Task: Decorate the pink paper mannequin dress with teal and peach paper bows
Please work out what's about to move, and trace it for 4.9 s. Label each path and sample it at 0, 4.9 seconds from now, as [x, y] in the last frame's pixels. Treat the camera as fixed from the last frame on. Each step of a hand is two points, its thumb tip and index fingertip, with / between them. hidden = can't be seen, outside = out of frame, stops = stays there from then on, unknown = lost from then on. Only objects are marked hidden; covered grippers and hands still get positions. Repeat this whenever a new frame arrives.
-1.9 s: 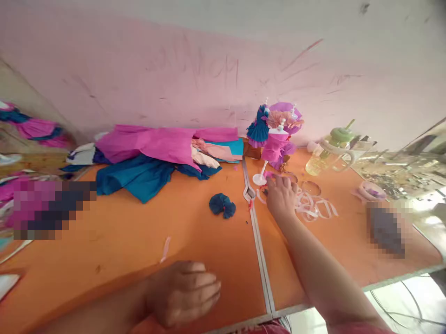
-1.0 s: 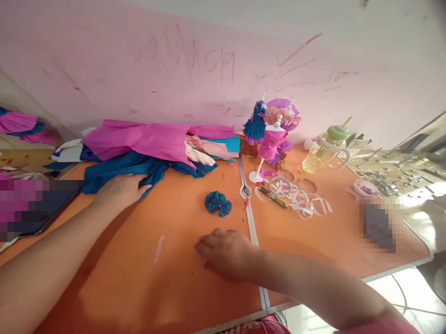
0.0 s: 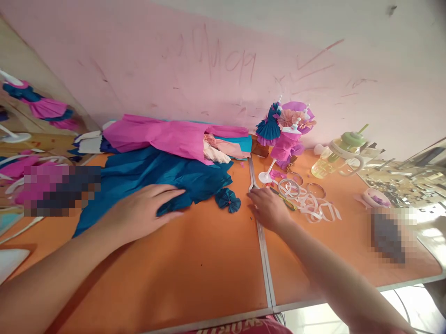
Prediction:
black and yellow thread snips: [286, 200] [310, 172]
tangle of white tape backing strips: [315, 206] [303, 205]
right hand: [252, 205]/[248, 194] [309, 172]/[310, 163]

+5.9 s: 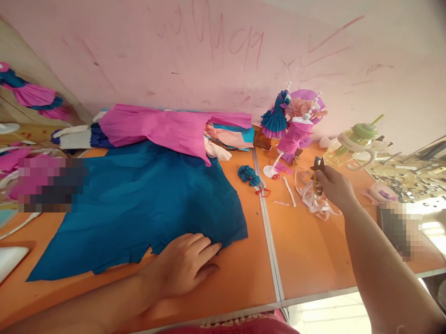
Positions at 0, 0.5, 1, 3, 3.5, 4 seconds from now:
black and yellow thread snips: [318, 173] [290, 196] [306, 186] [231, 280] [228, 279] [229, 285]
white tape roll: [287, 192] [279, 201] [292, 207] [281, 194] stops
tangle of white tape backing strips: [315, 199] [313, 241] [315, 224] stops
left hand: [213, 259]/[219, 247] [273, 225]/[271, 207] [294, 210]/[289, 207] unknown
right hand: [318, 173]/[313, 170] [292, 191]/[283, 187] [308, 185]/[303, 185] [227, 254]/[223, 275] [223, 253]/[218, 271] [229, 261]/[217, 277]

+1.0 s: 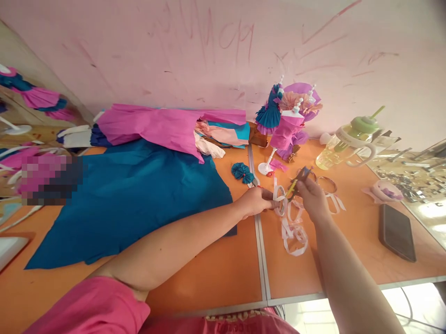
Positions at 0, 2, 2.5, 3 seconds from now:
black and yellow thread snips: [298, 183] [211, 276] [208, 276] [210, 282]
white tape roll: [281, 204] [267, 190] stops
right hand: [299, 181]/[295, 181] [208, 250]/[205, 271] [204, 249]/[200, 267] [212, 257]/[200, 273]

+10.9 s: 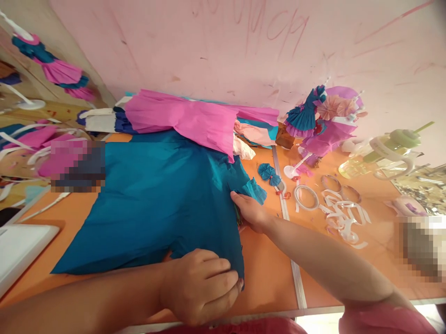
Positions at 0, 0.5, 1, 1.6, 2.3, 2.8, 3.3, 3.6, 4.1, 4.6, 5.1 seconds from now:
large teal crepe paper sheet: hidden hidden [161, 201] [159, 202] [158, 202] [158, 201] [148, 198] [145, 189] [143, 194] stops
black and yellow thread snips: [238, 213] [236, 212] [235, 204] hidden hidden hidden [249, 186] [248, 200] [254, 210] [251, 172] [247, 174]
right hand: [230, 191]/[225, 202] [229, 189]/[223, 201] [228, 182]/[221, 192] [227, 177]/[221, 186] [226, 170]/[220, 180] [225, 164]/[219, 173] [249, 188]/[245, 191] [255, 205]/[253, 200] [253, 209]/[248, 211] [253, 165]/[259, 180] [249, 167]/[256, 179]

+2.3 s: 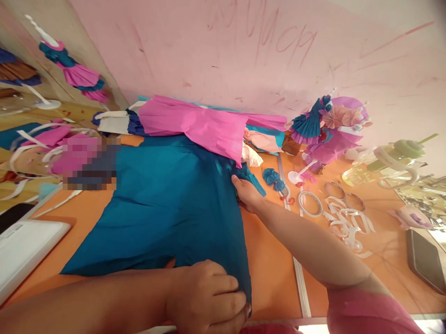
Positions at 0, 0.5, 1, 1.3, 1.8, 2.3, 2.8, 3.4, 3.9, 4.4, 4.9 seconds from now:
large teal crepe paper sheet: [171, 204] [171, 203] [158, 199] [157, 191] [154, 196] stops
black and yellow thread snips: hidden hidden [256, 191] [253, 205] [261, 214] [256, 176] [252, 178] [251, 181] [240, 183] hidden hidden
left hand: [244, 312]/[243, 311] [243, 312]/[241, 314] [222, 250]/[229, 243] [214, 218]/[238, 200] [232, 227]/[232, 215] [234, 227]/[237, 213] [234, 227]/[237, 215] [233, 228]/[235, 218] stops
right hand: [233, 175]/[226, 184] [232, 168]/[225, 177] [256, 193]/[252, 195] [260, 209]/[258, 205] [261, 213]/[255, 216] [259, 170]/[264, 185] [255, 172]/[261, 184] [250, 174]/[256, 185] [244, 176]/[248, 184] unknown

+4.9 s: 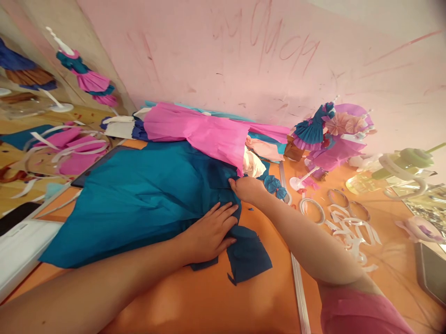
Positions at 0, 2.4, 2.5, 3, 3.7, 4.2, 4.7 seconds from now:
large teal crepe paper sheet: [149, 199] [186, 161] stops
black and yellow thread snips: hidden [262, 263] [263, 270] [255, 313] [277, 236] [271, 239] hidden
teal crepe paper strip: hidden [256, 249] [257, 249] [247, 233] [250, 239] [253, 246] [253, 247]
left hand: [233, 238]/[237, 226] [244, 200]/[242, 195] [244, 200]/[242, 195] [237, 201]/[236, 183] [244, 269]/[257, 219] [247, 275]/[259, 220] [248, 275]/[259, 220]
right hand: [231, 181]/[239, 189] [264, 273]/[259, 247] [265, 274]/[260, 252] [261, 298]/[246, 288] [290, 234]/[290, 238] [279, 237]/[279, 238] [273, 236]/[273, 235]

